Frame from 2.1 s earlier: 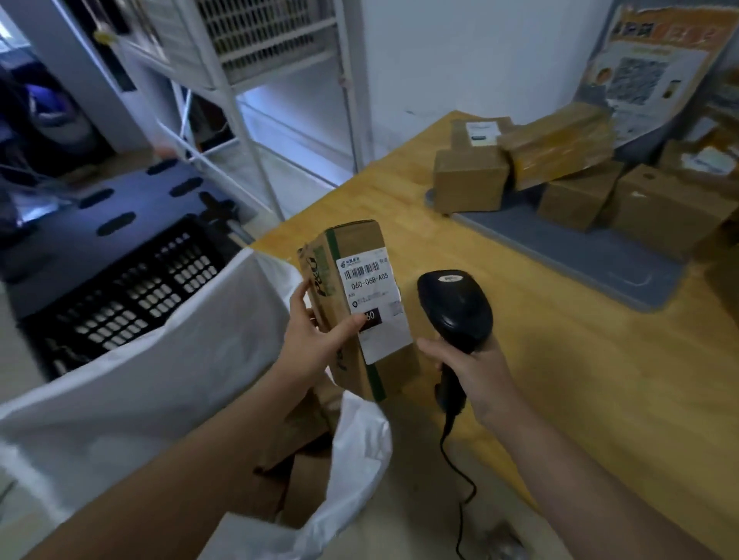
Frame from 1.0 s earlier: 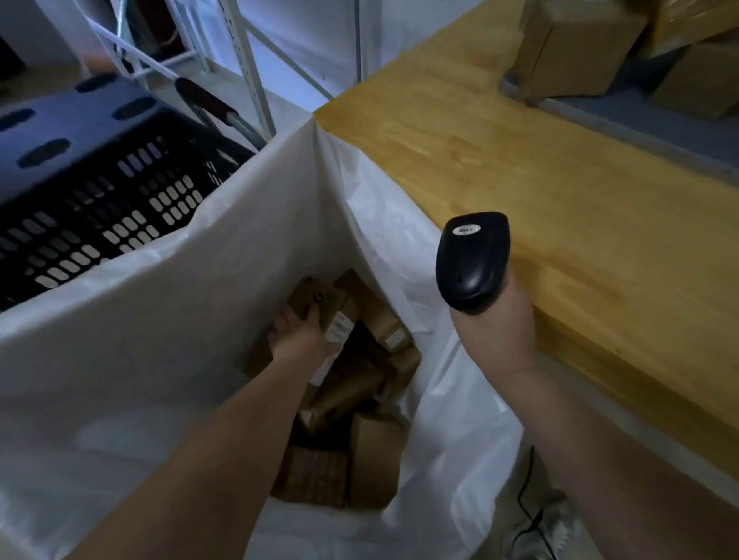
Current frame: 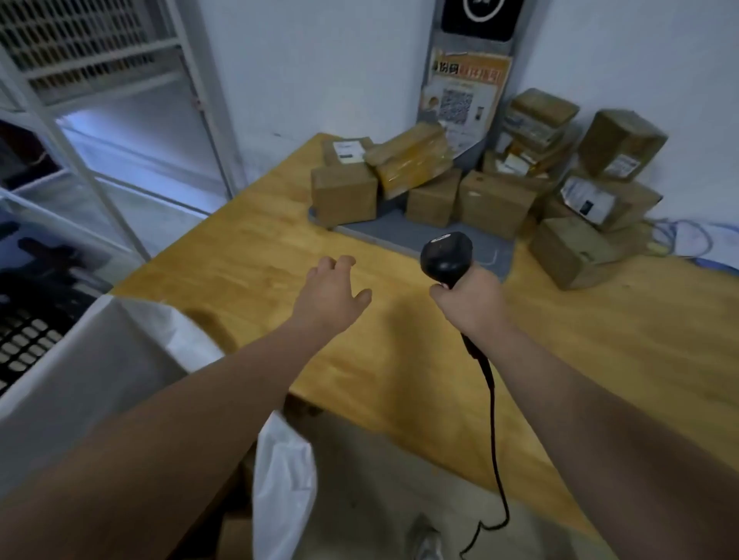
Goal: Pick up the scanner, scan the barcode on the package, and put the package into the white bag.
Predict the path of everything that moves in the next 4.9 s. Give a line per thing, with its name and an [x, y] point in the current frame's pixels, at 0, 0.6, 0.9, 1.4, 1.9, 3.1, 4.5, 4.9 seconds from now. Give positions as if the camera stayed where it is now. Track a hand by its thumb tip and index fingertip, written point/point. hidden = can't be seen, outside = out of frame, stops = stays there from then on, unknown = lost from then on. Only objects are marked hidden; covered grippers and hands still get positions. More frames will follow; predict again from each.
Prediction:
black corded barcode scanner: [450, 271] [457, 179] [405, 160] [396, 175] [457, 225] [627, 269] [608, 299] [545, 299]
small brown box with white label: [344, 194] [344, 194] [347, 191] [349, 205] [393, 228] [551, 257] [517, 271] [473, 280]
left hand: [369, 286]/[350, 255] [380, 213]/[360, 197] [353, 196]/[334, 165] [342, 211]/[326, 178] [388, 258]/[362, 211] [548, 247]/[499, 212] [518, 284]/[480, 246] [473, 288]/[428, 257]
right hand: [439, 286]/[451, 287] [447, 195]/[464, 201] [397, 176]/[411, 179] [389, 190]/[397, 191] [431, 202]/[435, 228] [588, 267]/[590, 260] [576, 300]/[588, 315] [514, 303]/[530, 320]

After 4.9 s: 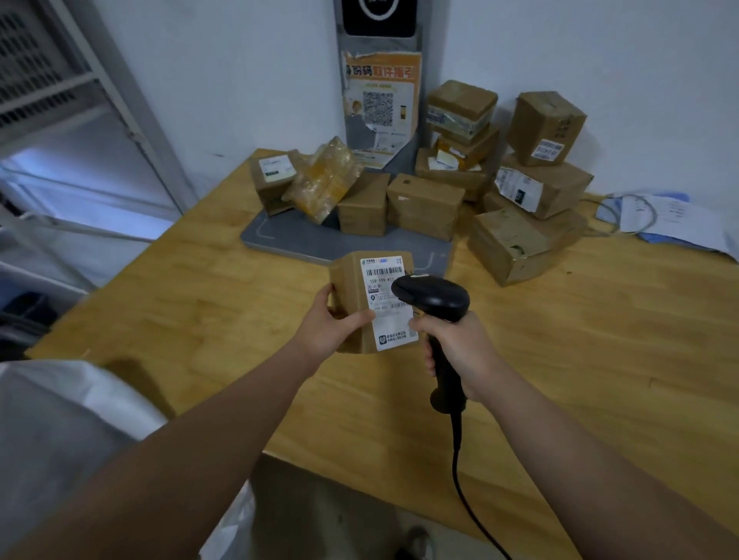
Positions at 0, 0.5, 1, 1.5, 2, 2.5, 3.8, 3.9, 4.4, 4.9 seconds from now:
black corded barcode scanner: [436, 318] [191, 438] [187, 477] [203, 479] [247, 425] [407, 285] [382, 187] [388, 186] [432, 205] [464, 241]
small brown box with white label: [373, 301] [84, 446] outside [148, 543] [163, 532] stops
box wrapped in yellow tape: [322, 179] [322, 179] [322, 179] [322, 179] [322, 179] [322, 179] [328, 175] [328, 169] [390, 195] [421, 286]
left hand: [375, 310]/[336, 279] [66, 461]/[38, 423] outside/[73, 521] [146, 528]/[136, 488] [176, 437]/[175, 397] [309, 287]/[297, 258] [335, 209]/[338, 157] [331, 203]/[330, 150] [359, 192]/[351, 176] [415, 256]/[420, 196]
right hand: [408, 325]/[420, 342] [155, 471]/[170, 462] [175, 504]/[196, 479] [198, 505]/[217, 480] [236, 451]/[254, 447] [392, 295]/[401, 311] [368, 193]/[370, 200] [375, 192]/[376, 197] [411, 189]/[409, 195] [445, 275]/[440, 240]

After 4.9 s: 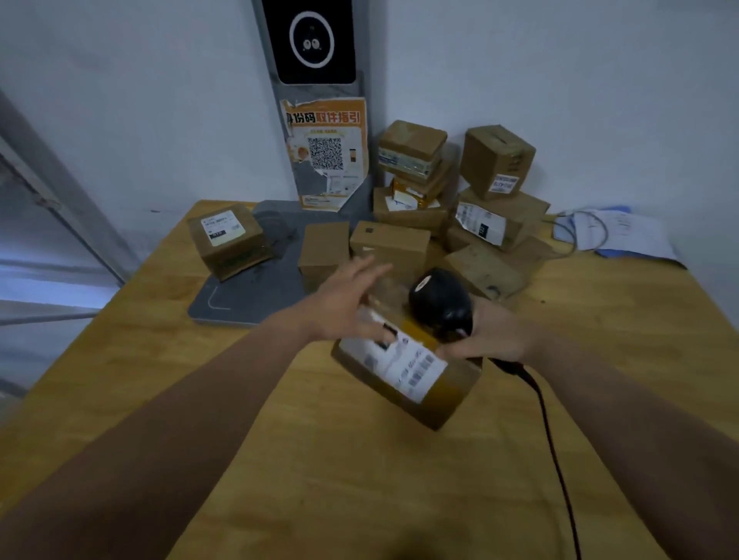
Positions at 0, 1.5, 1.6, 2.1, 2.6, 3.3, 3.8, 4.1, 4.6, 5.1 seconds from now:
black corded barcode scanner: [448, 314] [485, 322] [471, 327] [447, 344] [436, 349] outside outside outside outside [381, 345]
box wrapped in yellow tape: [404, 358] [397, 313] [387, 315] [377, 318] [365, 320] outside outside outside outside hidden
left hand: [396, 335]/[389, 261] [393, 320]/[365, 310] [386, 325]/[357, 313] [380, 328]/[351, 315] [368, 331]/[341, 318] outside outside outside outside [292, 374]/[274, 336]
right hand: [434, 356]/[421, 314] [452, 322]/[464, 327] [441, 334]/[454, 354] [424, 353]/[432, 372] [412, 355]/[419, 375] outside outside outside outside [372, 360]/[385, 373]

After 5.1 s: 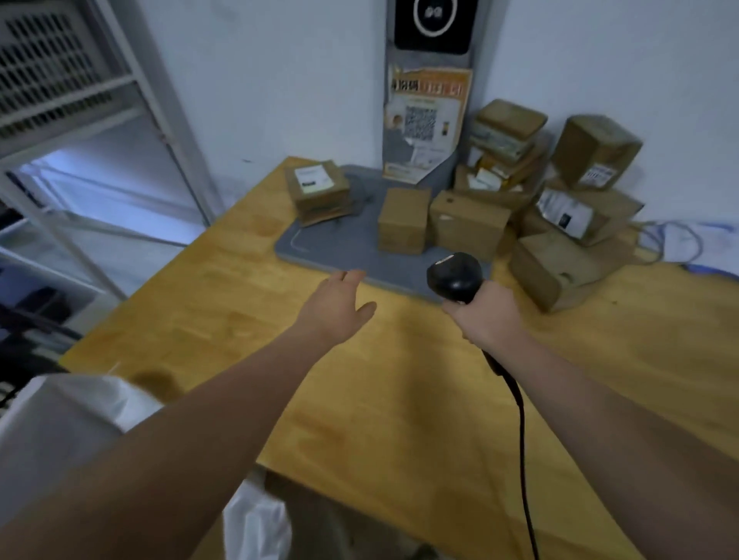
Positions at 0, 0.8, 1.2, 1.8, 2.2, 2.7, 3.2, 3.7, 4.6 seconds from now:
black corded barcode scanner: [461, 290] [468, 223] [477, 239] [488, 265] [471, 267] [456, 278] [462, 277] [458, 278] [219, 486]
brown box with red-marked, scribbled label: [404, 219] [405, 213] [402, 221] [437, 243] [412, 257] [401, 269] [392, 268] [388, 269] [148, 467]
left hand: [374, 301]/[361, 268] [435, 226]/[399, 203] [410, 215]/[384, 216] [415, 253]/[415, 250] [415, 276]/[401, 270] [411, 287]/[379, 280] [403, 287]/[370, 279] [396, 286]/[363, 281] [89, 527]/[83, 505]
right hand: [449, 303]/[461, 314] [454, 233]/[463, 231] [456, 238]/[461, 237] [455, 269]/[464, 258] [444, 269]/[450, 271] [433, 278]/[442, 293] [440, 276]/[444, 293] [435, 278]/[442, 295] [186, 522]/[200, 497]

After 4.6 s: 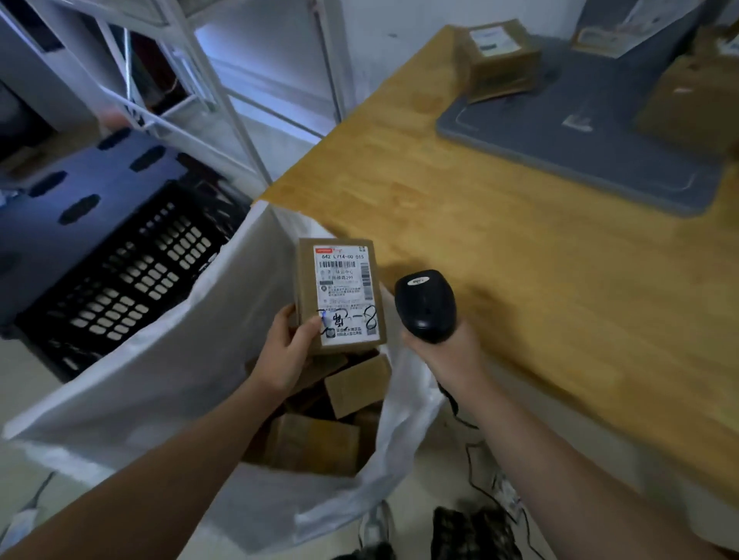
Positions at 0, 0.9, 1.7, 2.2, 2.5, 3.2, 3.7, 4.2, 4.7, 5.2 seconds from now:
black corded barcode scanner: [426, 312] [369, 317] outside [710, 27] [612, 44] [595, 56] [730, 103] outside outside outside
brown box with red-marked, scribbled label: [341, 294] [294, 316] hidden hidden hidden hidden hidden hidden hidden hidden
brown box with 010 label: [497, 58] [497, 58] [497, 58] [497, 58] [497, 52] [535, 75] [616, 121] [607, 171] [600, 173] [593, 174]
left hand: [319, 318]/[305, 305] [320, 319]/[312, 294] [605, 158]/[587, 123] [581, 77]/[558, 64] [513, 37]/[480, 46] [533, 74]/[514, 73] [603, 119]/[579, 118] [637, 172]/[576, 155] [634, 179]/[570, 162] [629, 178]/[561, 166]
right hand: [397, 333]/[409, 317] [358, 339]/[367, 328] [707, 160]/[721, 173] [688, 50]/[720, 35] [596, 60]/[608, 61] [567, 55]/[576, 46] [686, 106]/[707, 88] outside outside [733, 174]/outside

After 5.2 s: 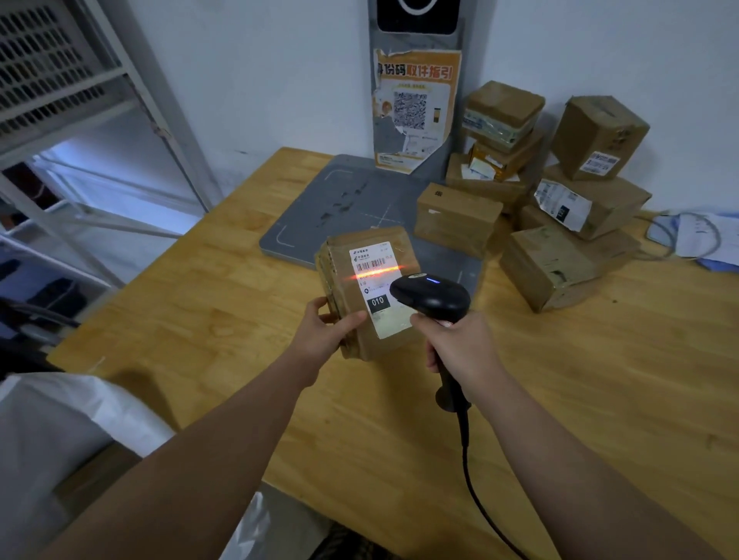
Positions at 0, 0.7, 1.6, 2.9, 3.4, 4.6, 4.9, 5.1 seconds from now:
black corded barcode scanner: [436, 315] [217, 461] outside [587, 305] [545, 213] [556, 264] [560, 276] [549, 283]
brown box with 010 label: [372, 291] [104, 447] outside hidden hidden hidden hidden hidden
brown box with faded 122 label: [458, 218] [458, 218] [458, 218] [458, 218] [458, 218] [496, 249] [494, 257] [464, 270]
left hand: [364, 313]/[328, 297] [58, 495]/[16, 461] outside [437, 304]/[423, 274] [450, 237]/[444, 212] [442, 252]/[455, 212] [473, 264]/[474, 268] [459, 288]/[452, 280]
right hand: [413, 317]/[421, 340] [187, 497]/[197, 500] outside [562, 308]/[568, 323] [523, 218]/[527, 224] [523, 253]/[522, 251] [521, 267]/[520, 261] [512, 276]/[519, 291]

